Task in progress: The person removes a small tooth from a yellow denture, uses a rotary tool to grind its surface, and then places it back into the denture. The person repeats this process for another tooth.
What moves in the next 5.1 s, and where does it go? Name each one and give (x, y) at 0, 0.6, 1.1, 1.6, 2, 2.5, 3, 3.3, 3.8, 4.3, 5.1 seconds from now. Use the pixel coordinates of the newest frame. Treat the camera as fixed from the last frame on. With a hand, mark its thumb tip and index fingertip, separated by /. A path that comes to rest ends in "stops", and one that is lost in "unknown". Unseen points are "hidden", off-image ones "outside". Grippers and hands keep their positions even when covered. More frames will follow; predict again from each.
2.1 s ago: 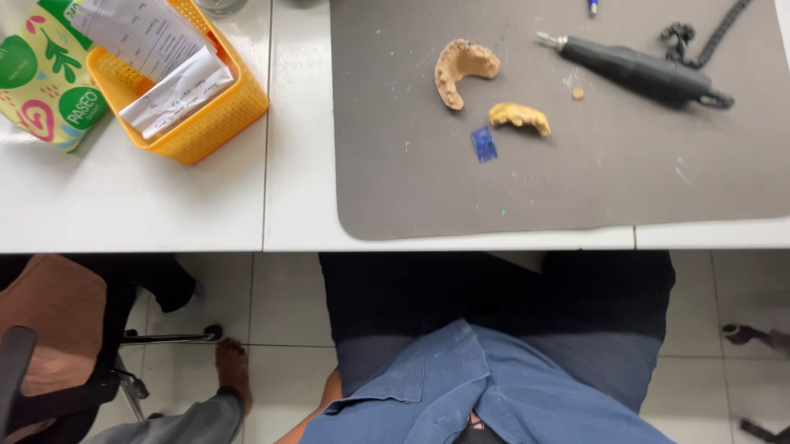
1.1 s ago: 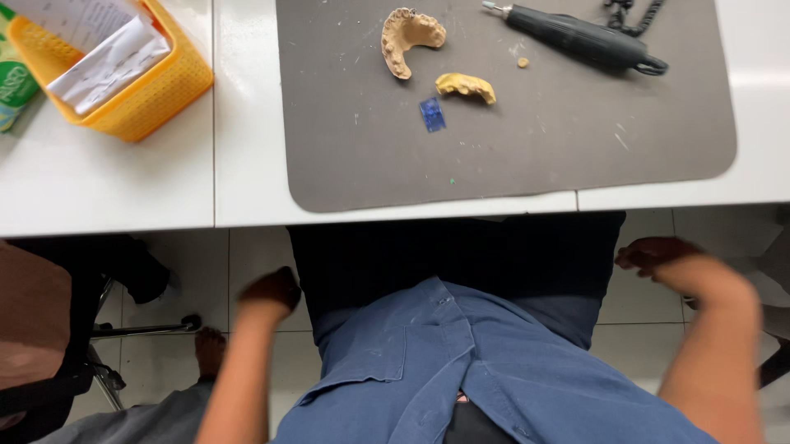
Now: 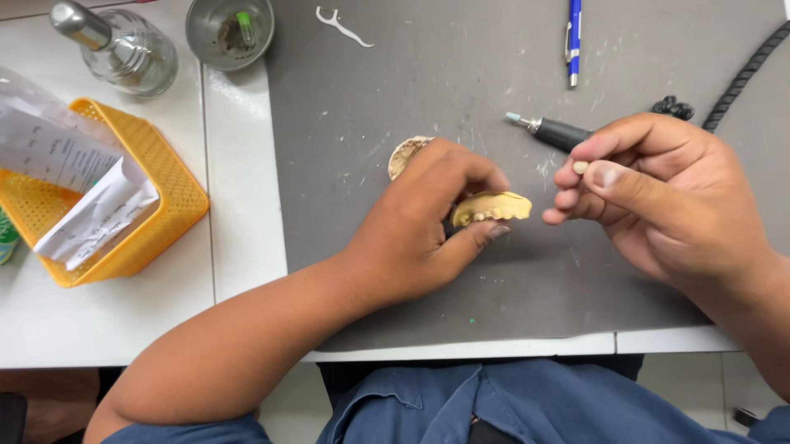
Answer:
yellow denture model: (492, 207) (471, 201) (488, 211) (491, 216) (498, 222) (506, 224) (496, 235) (496, 215) (490, 221) (491, 228) (494, 237)
small artificial tooth: (580, 166) (586, 169) (568, 186) (533, 212) (521, 220) (521, 224) (501, 228) (497, 208) (488, 209) (491, 213) (497, 219)
left hand: (497, 229)/(496, 186) (453, 192)/(485, 163) (476, 219)/(484, 165) (479, 225)/(490, 171) (488, 236)/(495, 186) (499, 238)/(506, 192) (486, 213)/(500, 195) (492, 250)/(498, 192) (491, 244)/(479, 206) (495, 247)/(480, 218) (504, 244)/(480, 214)
right hand: (600, 163)/(580, 156) (585, 169)/(575, 155) (572, 187)/(562, 182) (543, 211)/(544, 180) (531, 222)/(533, 187) (527, 228)/(525, 188) (527, 234)/(529, 202) (523, 224)/(543, 204) (518, 235)/(542, 217) (519, 248)/(540, 227) (520, 247)/(540, 227)

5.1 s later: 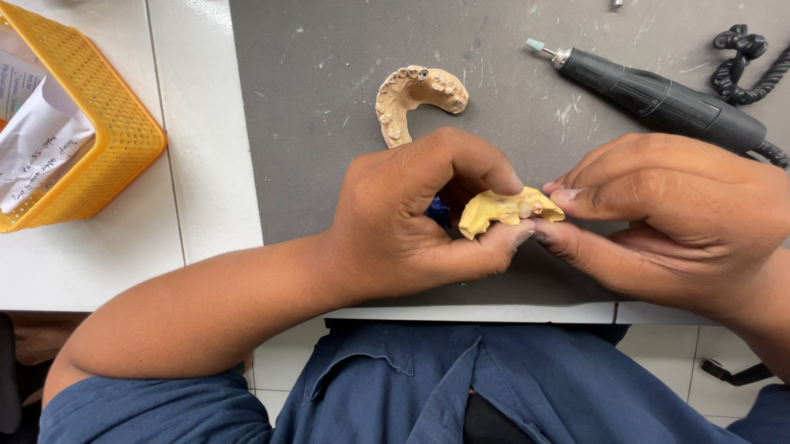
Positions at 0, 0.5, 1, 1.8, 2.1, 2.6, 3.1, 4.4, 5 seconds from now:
yellow denture model: (510, 207) (519, 200) (509, 182) stops
small artificial tooth: (525, 210) (512, 199) (516, 174) (534, 200) (529, 214) (543, 238) (541, 250) (537, 256) (529, 259)
black corded rotary tool: (657, 101) (657, 101) (657, 101) (632, 178) (623, 176) (654, 187) (617, 204) (600, 209) (611, 214)
left hand: (524, 228)/(499, 186) (512, 205)/(500, 184) (502, 186)/(504, 167) (518, 216)/(524, 188) (519, 225)/(517, 209) (533, 249)/(526, 235) (533, 257)/(518, 251) (522, 263)/(509, 256) (524, 266)/(501, 261)
right hand: (541, 226)/(575, 205) (524, 221)/(567, 207) (592, 145)/(633, 87) (551, 202)/(555, 194) (578, 216)/(564, 196) (581, 229)/(632, 177) (530, 255)/(619, 203) (527, 267)/(606, 207) (532, 261)/(613, 205)

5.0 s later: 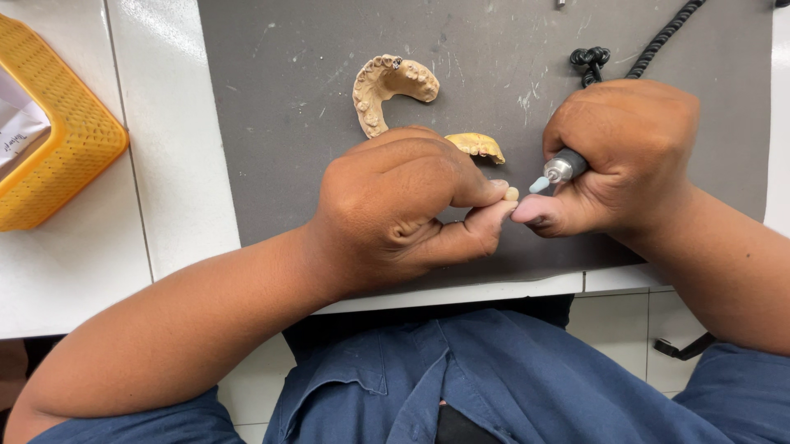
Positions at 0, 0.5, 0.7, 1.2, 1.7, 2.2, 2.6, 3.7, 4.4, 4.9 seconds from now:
black corded rotary tool: (569, 164) (558, 169) (557, 167) (559, 159) (563, 163) (561, 163) stops
right hand: (506, 211)/(568, 159) (503, 210)/(556, 161) (504, 207)/(559, 162) (504, 205)/(561, 158) (504, 213)/(565, 159) (502, 211)/(561, 161) (503, 218)/(563, 161) (497, 225)/(560, 163) (496, 221)/(561, 165) (497, 211)/(562, 164)

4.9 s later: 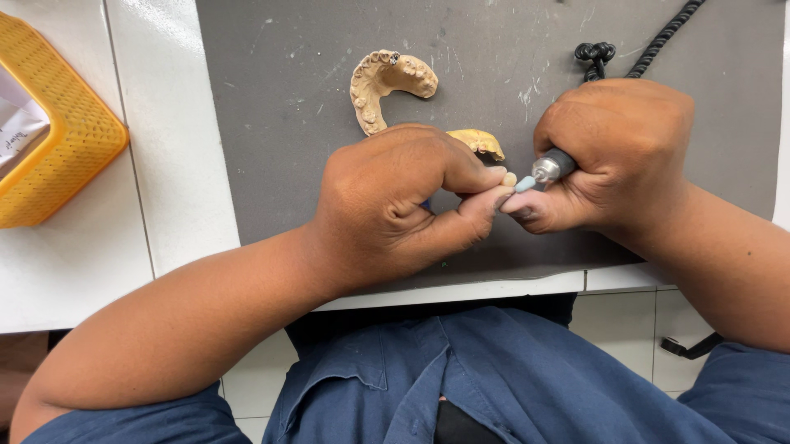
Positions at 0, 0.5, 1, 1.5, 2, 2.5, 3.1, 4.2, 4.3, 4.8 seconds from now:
small artificial tooth: (509, 180) (509, 180) (512, 179) (514, 185) (515, 192) (517, 199) (516, 200) (515, 198) stops
black corded rotary tool: (557, 164) (607, 204) (610, 205) (604, 211) (582, 167) (565, 169) stops
left hand: (499, 198)/(482, 189) (497, 199)/(485, 184) (498, 196)/(499, 183) (502, 202)/(502, 191) (501, 203)/(500, 206) (504, 207)/(504, 206) (506, 209)/(503, 208) (505, 207)/(496, 205) (502, 209)/(497, 204) (500, 202)/(507, 198)
right hand: (496, 208)/(562, 160) (522, 187)/(535, 164) (520, 183)/(528, 159) (518, 203)/(534, 175) (508, 198)/(565, 158) (508, 209)/(563, 159) (505, 210)/(563, 160) (503, 208)/(564, 163) (505, 209)/(568, 164) (504, 208)/(563, 157)

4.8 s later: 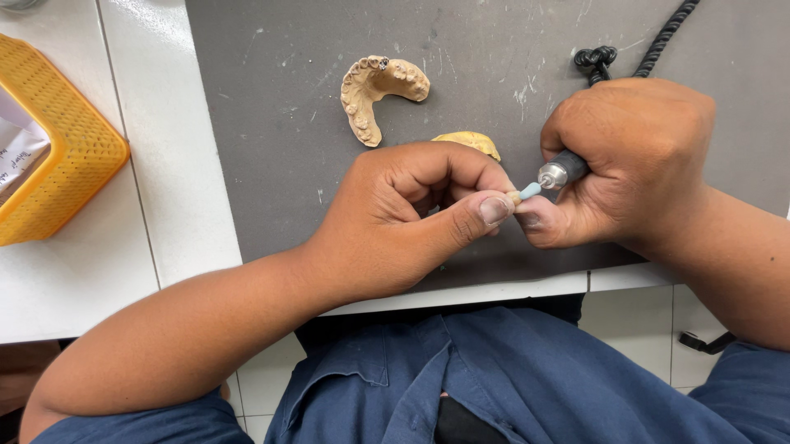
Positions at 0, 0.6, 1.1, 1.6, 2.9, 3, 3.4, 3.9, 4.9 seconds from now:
black corded rotary tool: (567, 168) (564, 165) (562, 165) (559, 164) (603, 208) (603, 216) (606, 219) (583, 177) (561, 167)
left hand: (498, 207)/(507, 202) (495, 201)/(506, 196) (496, 201)/(506, 200) (495, 194)/(506, 193) (493, 190)/(507, 185) (495, 199)/(506, 193) (501, 208)/(503, 209) (487, 205)/(494, 201) (488, 202)/(490, 212)
right hand: (505, 211)/(569, 154) (499, 208)/(570, 156) (497, 206)/(572, 157) (495, 204)/(569, 156) (517, 198)/(532, 165) (515, 201)/(531, 168) (518, 211)/(530, 179) (502, 213)/(571, 164) (497, 222)/(570, 160)

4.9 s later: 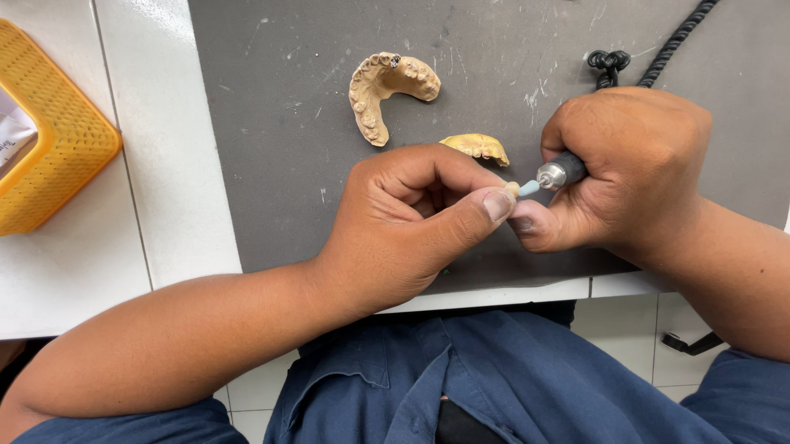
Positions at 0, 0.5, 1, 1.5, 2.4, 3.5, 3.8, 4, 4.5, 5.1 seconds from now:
small artificial tooth: (512, 189) (512, 188) (512, 189) (510, 187) (510, 186) (513, 196) (509, 194) (513, 195) stops

